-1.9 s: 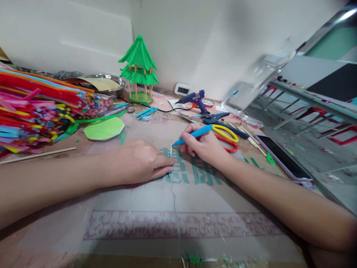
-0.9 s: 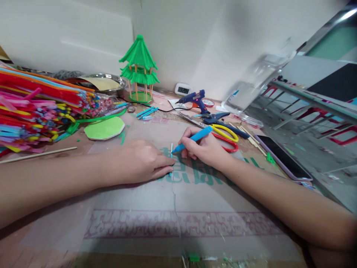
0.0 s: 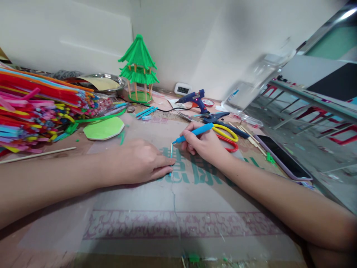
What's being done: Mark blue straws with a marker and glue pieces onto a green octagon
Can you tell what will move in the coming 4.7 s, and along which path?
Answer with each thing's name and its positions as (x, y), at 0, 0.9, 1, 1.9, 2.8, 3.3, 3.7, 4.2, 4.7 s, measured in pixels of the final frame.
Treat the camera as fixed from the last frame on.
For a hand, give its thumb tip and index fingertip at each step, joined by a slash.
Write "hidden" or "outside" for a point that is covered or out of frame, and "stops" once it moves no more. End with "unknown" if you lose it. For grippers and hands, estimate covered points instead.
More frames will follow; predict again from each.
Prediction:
blue marker: (194, 133) (193, 139) (193, 140) (193, 132) (194, 132) (194, 133) (194, 138) stops
right hand: (179, 132)/(184, 136) (177, 141)/(183, 144) (177, 142)/(183, 145) (180, 132)/(184, 135) (180, 131)/(185, 135) (180, 133)/(184, 137) (177, 140)/(183, 144) (177, 144)/(185, 146) (177, 144)/(184, 146)

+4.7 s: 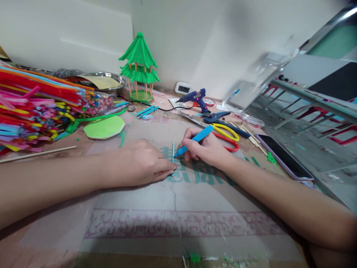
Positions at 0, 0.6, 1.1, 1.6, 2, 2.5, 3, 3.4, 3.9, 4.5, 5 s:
blue marker: (195, 141) (195, 136) (195, 134) (195, 133) (195, 135) (195, 140) (195, 139) (194, 134) (195, 136) (195, 136) (194, 140)
right hand: (178, 144)/(185, 146) (179, 137)/(184, 141) (181, 134)/(184, 138) (181, 132)/(185, 136) (181, 136)/(185, 140) (177, 143)/(184, 146) (177, 143)/(184, 146) (179, 134)/(183, 137) (178, 136)/(184, 140) (178, 136)/(183, 139) (178, 143)/(183, 146)

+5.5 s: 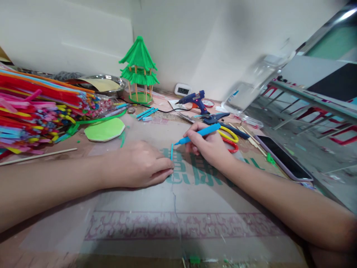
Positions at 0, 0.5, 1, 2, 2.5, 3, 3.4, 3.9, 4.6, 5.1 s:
blue marker: (197, 135) (202, 126) (204, 124) (196, 140) (193, 134) (194, 146) (215, 178) (224, 161) (211, 171) (211, 170)
short stick colored blue: (172, 159) (173, 162) (155, 120) (143, 112) stops
short plain wooden stick: hidden hidden hidden (194, 149) (168, 155) (162, 140) stops
left hand: (171, 171)/(168, 169) (170, 182)/(172, 147) (156, 134)/(155, 118) (164, 139)/(165, 142) (174, 156)/(167, 143) (166, 147)/(164, 134) stops
right hand: (184, 133)/(187, 138) (191, 120)/(194, 129) (192, 118)/(196, 127) (192, 143)/(191, 141) (177, 135)/(185, 135) (183, 165)/(187, 157) (205, 205)/(208, 190) (205, 172)/(217, 171) (201, 174)/(202, 177) (204, 184)/(209, 186)

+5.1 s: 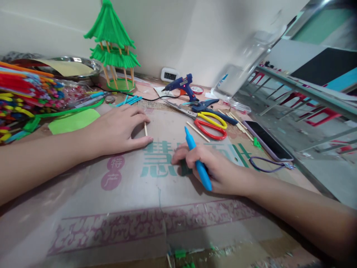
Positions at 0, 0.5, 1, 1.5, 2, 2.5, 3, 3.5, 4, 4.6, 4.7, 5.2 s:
blue marker: (198, 159) (205, 176) (202, 185) (212, 171) (220, 179) (206, 125) (175, 146) (181, 126) (186, 123) (185, 124) (184, 126) (182, 128)
short plain wooden stick: (146, 130) (145, 129) (145, 129) (145, 130) (146, 130) (149, 146) (148, 127) (166, 112) (171, 111) (171, 111) (171, 111) (157, 125)
left hand: (153, 138)/(149, 125) (153, 139)/(149, 125) (152, 135)/(148, 124) (152, 138)/(149, 125) (153, 138)/(149, 124) (158, 155)/(154, 135) (145, 165)/(142, 132) (143, 226)/(156, 218) (166, 147)/(165, 125) (197, 204)/(174, 226) (179, 160)/(165, 173) (114, 103)/(107, 106)
right hand: (191, 174)/(195, 176) (191, 177)/(195, 186) (188, 191)/(191, 202) (192, 176)/(197, 180) (190, 179)/(204, 181) (189, 111)/(187, 130) (159, 154)/(158, 153) (167, 124)/(165, 128) (169, 119)/(170, 126) (169, 121)/(169, 126) (167, 125)/(167, 128) (164, 126)/(162, 132)

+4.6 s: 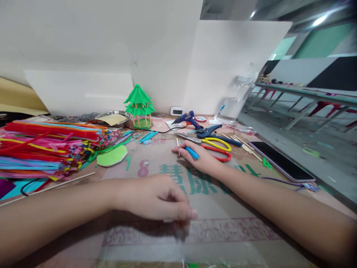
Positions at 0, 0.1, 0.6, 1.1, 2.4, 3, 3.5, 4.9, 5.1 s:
blue marker: (190, 151) (189, 152) (187, 155) (193, 147) (211, 135) (211, 134) (204, 138) (202, 141) (202, 140)
short plain wooden stick: (177, 143) (177, 143) (169, 153) (169, 154) (169, 151) (169, 151) (168, 152) (172, 170) (172, 170)
left hand: (197, 210)/(185, 234) (185, 179)/(176, 191) (139, 139)/(134, 141) (150, 132)/(143, 135) (225, 221)/(219, 183) (229, 237)/(224, 245) (176, 164)/(170, 138) (154, 132)/(165, 139) (150, 130)/(162, 138)
right hand: (177, 150)/(178, 153) (176, 153)/(177, 155) (174, 154)/(173, 158) (182, 142)/(181, 150) (199, 124)/(197, 133) (200, 123)/(198, 133) (193, 131)/(192, 138) (196, 127)/(187, 136) (197, 126)/(186, 137)

